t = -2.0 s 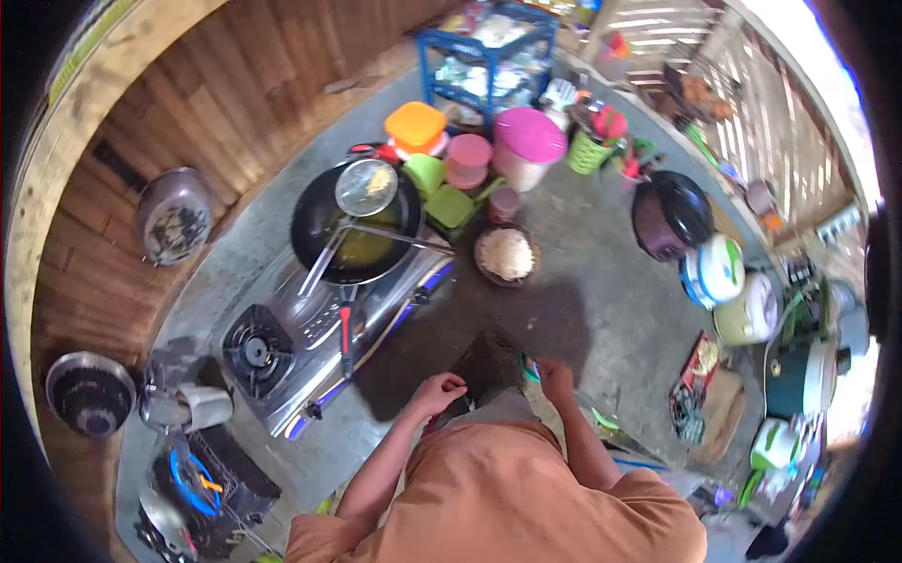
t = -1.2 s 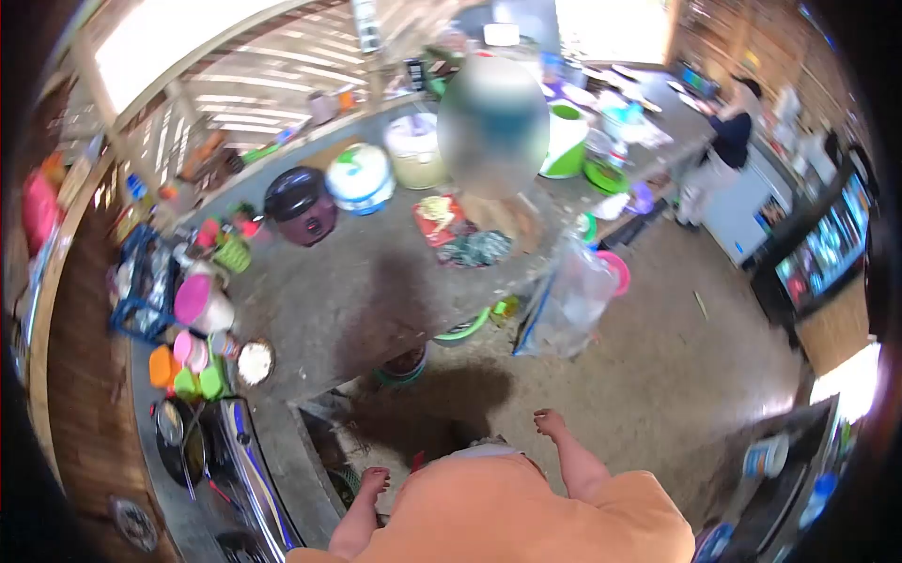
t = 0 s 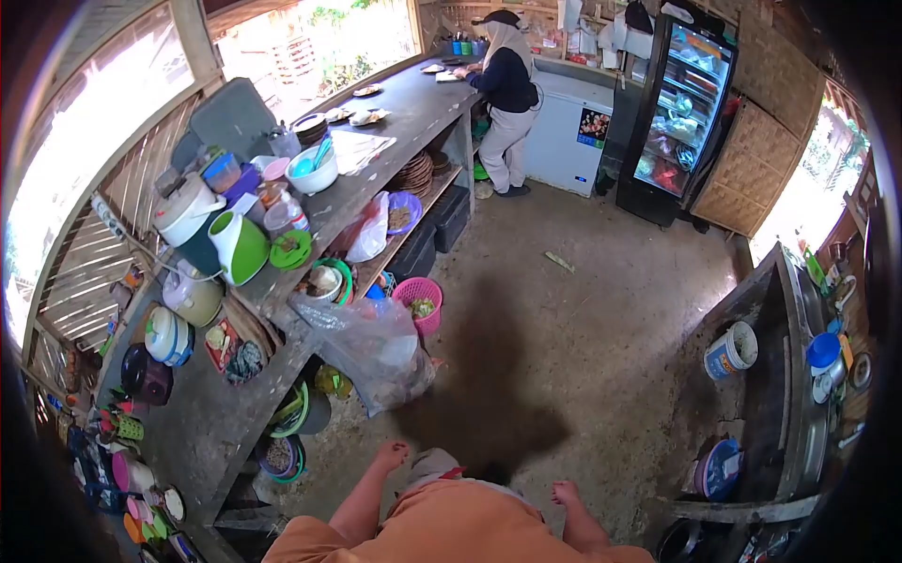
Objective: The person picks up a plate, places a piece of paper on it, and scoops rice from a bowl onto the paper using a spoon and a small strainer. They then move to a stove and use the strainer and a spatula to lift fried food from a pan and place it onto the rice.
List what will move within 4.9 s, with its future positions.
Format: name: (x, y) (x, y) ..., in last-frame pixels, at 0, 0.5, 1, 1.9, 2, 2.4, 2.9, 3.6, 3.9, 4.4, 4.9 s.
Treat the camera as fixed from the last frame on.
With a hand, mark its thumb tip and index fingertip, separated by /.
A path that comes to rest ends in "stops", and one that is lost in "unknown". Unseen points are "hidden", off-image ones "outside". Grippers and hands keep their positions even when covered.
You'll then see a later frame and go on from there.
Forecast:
dark brown plate: (307, 122) (307, 122) (307, 122) (307, 122) (307, 122) (307, 122) (306, 127) (384, 106) (410, 118) (408, 125) (404, 124)
left hand: (407, 448)/(407, 447) (425, 406)/(425, 412) (442, 269)/(441, 274) (341, 116)/(341, 119) (326, 120)/(325, 124) (306, 130)/(297, 140) (309, 137)/(299, 142) (391, 112)/(378, 119) (417, 124)/(402, 132) (415, 129)/(401, 136) (404, 129)/(393, 134)
right hand: (551, 487)/(549, 484) (562, 388)/(559, 387) (539, 260)/(537, 261) (362, 108)/(359, 111) (349, 108)/(346, 111) (320, 116)/(320, 117) (321, 123)/(320, 121) (400, 99)/(394, 99) (423, 110)/(417, 110) (422, 117)/(416, 116) (415, 110)/(411, 106)

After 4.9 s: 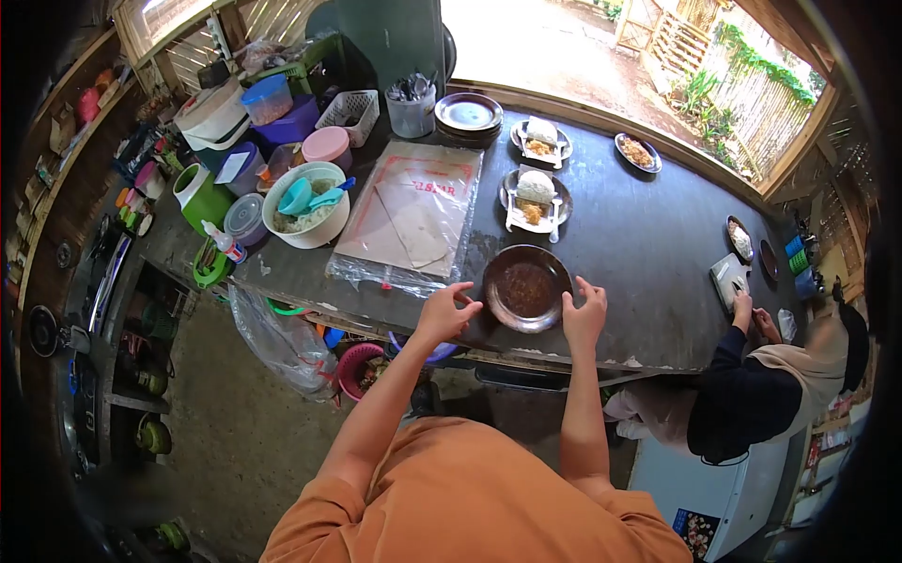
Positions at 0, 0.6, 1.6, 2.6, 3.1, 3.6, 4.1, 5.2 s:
brown wrapping paper sheet: (411, 228) (400, 237) (411, 242) (406, 245) (409, 245) (413, 250) (408, 248) (400, 204)
left hand: (479, 306)/(470, 286) (414, 277)/(412, 267) (397, 262)/(387, 250) (401, 265)/(397, 234) (406, 276)/(396, 232) (405, 282)/(396, 232) (407, 283)/(389, 227) (380, 222)/(374, 217)
right hand: (568, 294)/(577, 279) (440, 277)/(431, 262) (428, 240)/(436, 231) (413, 252)/(421, 231) (404, 305)/(414, 262) (425, 268)/(437, 258) (422, 263)/(431, 251) (427, 218)/(429, 212)

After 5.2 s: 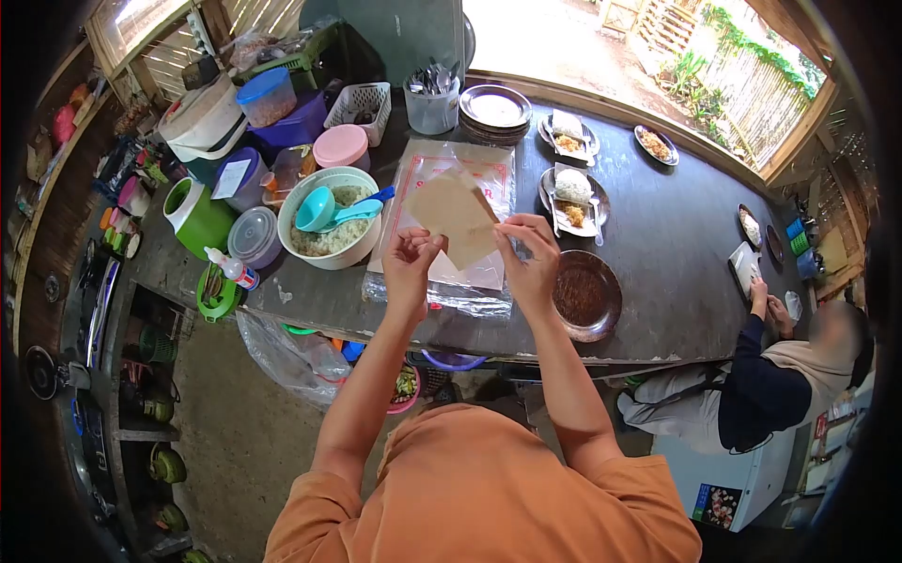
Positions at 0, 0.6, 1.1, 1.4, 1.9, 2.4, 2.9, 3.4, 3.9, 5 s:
brown wrapping paper sheet: (455, 217) (469, 245) (467, 256) (464, 252) (465, 248) (464, 248) (461, 247) (461, 244) (459, 246) (503, 274)
left hand: (436, 240)/(427, 233) (458, 255)/(427, 225) (449, 254)/(448, 238) (452, 246)/(452, 244) (445, 242)/(450, 240) (446, 243)/(446, 241) (447, 245)/(440, 239) (450, 245)/(435, 223) (447, 245)/(452, 241) (483, 270)/(483, 263)
right hand: (497, 236)/(500, 228) (490, 219)/(494, 216) (478, 247)/(476, 234) (479, 243)/(476, 236) (479, 242)/(474, 238) (477, 244)/(473, 239) (476, 243)/(473, 232) (487, 260)/(478, 240) (473, 252)/(462, 241) (505, 261)/(507, 255)

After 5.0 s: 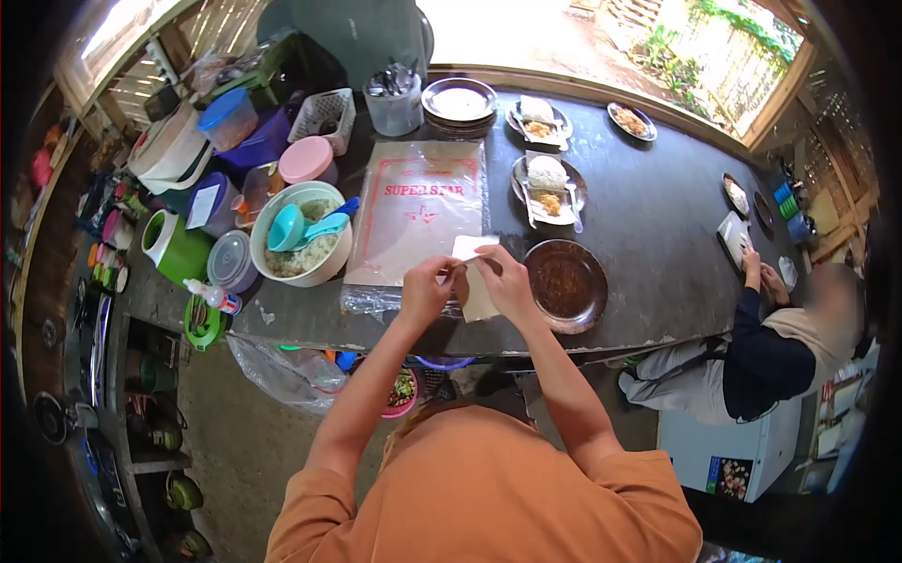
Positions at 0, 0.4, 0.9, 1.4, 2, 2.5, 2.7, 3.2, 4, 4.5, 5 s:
brown wrapping paper sheet: (476, 276) (555, 288) (567, 283) (578, 284) (490, 321) stops
turquoise handled strainer scoop: (287, 228) (287, 228) (287, 228) (287, 228) (287, 228) (282, 232) (284, 231) (286, 205) (272, 206) stops
white rice spoon with blue handle: (337, 214) (337, 214) (337, 214) (337, 214) (337, 214) (315, 224) (309, 228) (300, 216) (302, 224) (303, 224) (310, 227)
left hand: (458, 272)/(457, 264) (536, 291)/(535, 285) (535, 285)/(534, 282) (545, 291)/(539, 278) (360, 235)/(346, 224) (322, 248)/(301, 238) (288, 262)/(270, 248) (255, 256)/(241, 258) (253, 258)/(242, 256) (255, 256)/(246, 256) (240, 262)/(231, 257)
right hand: (479, 261)/(481, 254) (566, 290)/(564, 280) (564, 286)/(563, 283) (567, 291)/(563, 281) (429, 237)/(423, 222) (339, 217)/(350, 204) (334, 218)/(345, 206) (334, 202)/(331, 201) (347, 215)/(330, 204) (333, 215)/(336, 214) (337, 218)/(341, 225)

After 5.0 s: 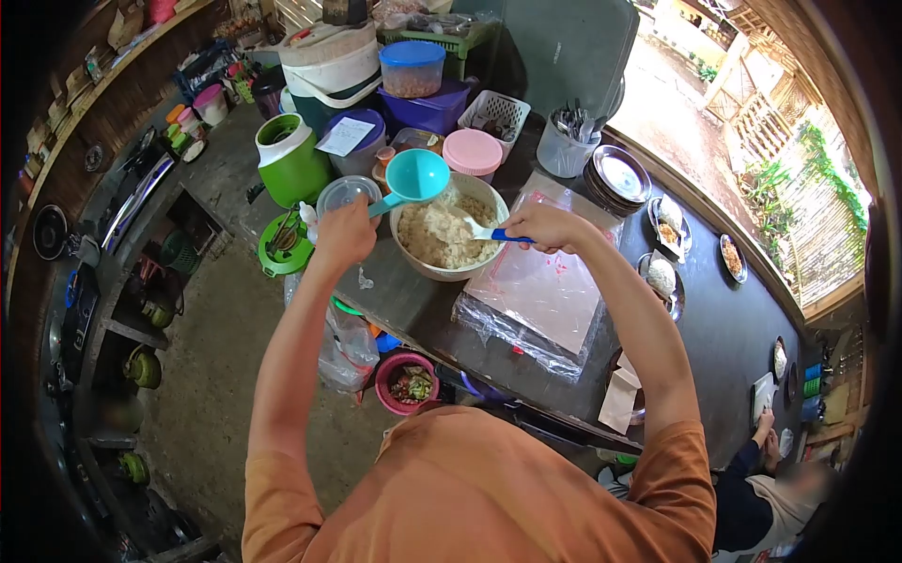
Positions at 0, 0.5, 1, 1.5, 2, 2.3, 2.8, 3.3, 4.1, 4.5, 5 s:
turquoise handled strainer scoop: (417, 176) (435, 196) (426, 201) (421, 191) (414, 191) (411, 198) (438, 199) (438, 205) (430, 201) (430, 200) (420, 189)
white rice spoon with blue handle: (474, 228) (470, 169) (473, 164) (458, 225) (465, 238) (492, 188) (481, 177) (471, 207) (492, 180) (473, 227) (462, 240)
left hand: (376, 218)/(365, 207) (404, 228)/(386, 222) (395, 236)/(380, 228) (397, 233)/(380, 235) (386, 228)/(369, 218) (385, 236)/(368, 236) (410, 233)/(390, 228) (418, 232)/(397, 231) (407, 236)/(388, 234) (411, 240)/(391, 238) (403, 230)/(386, 225)
right hand: (507, 235)/(501, 241) (519, 200)/(508, 178) (531, 205)/(520, 173) (496, 231)/(483, 221) (506, 243)/(497, 246) (540, 216)/(530, 211) (534, 211)/(522, 192) (515, 232)/(506, 218) (538, 207)/(529, 185) (513, 244)/(514, 242) (499, 244)/(494, 245)

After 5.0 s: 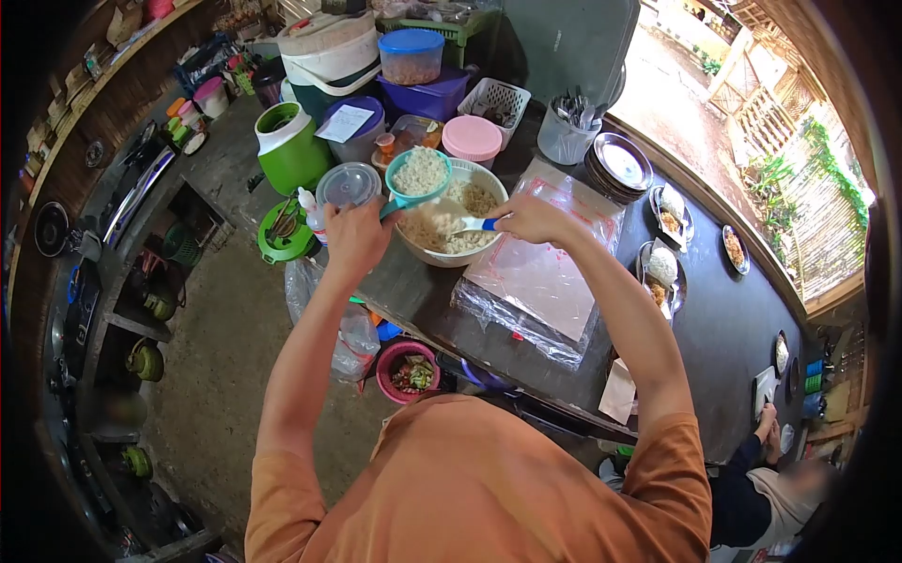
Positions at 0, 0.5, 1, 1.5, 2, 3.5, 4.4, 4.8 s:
turquoise handled strainer scoop: (419, 175) (424, 190) (441, 197) (444, 191) (439, 191) (427, 191) (434, 189) (428, 183)
white rice spoon with blue handle: (461, 224) (482, 159) (466, 187) (483, 157) (480, 168) (466, 162) (481, 162) (461, 208)
left hand: (400, 214)/(383, 210) (400, 222)/(376, 222) (419, 225)/(396, 223) (420, 221)/(395, 219) (415, 220)/(391, 219) (402, 221)/(383, 216) (411, 220)/(388, 220) (412, 218)/(388, 222)
right hand: (497, 228)/(493, 229) (530, 195)/(521, 178) (509, 213)/(504, 200) (524, 185)/(520, 172) (529, 191)/(523, 180) (517, 194)/(512, 177) (527, 193)/(518, 180) (486, 222)/(484, 213)

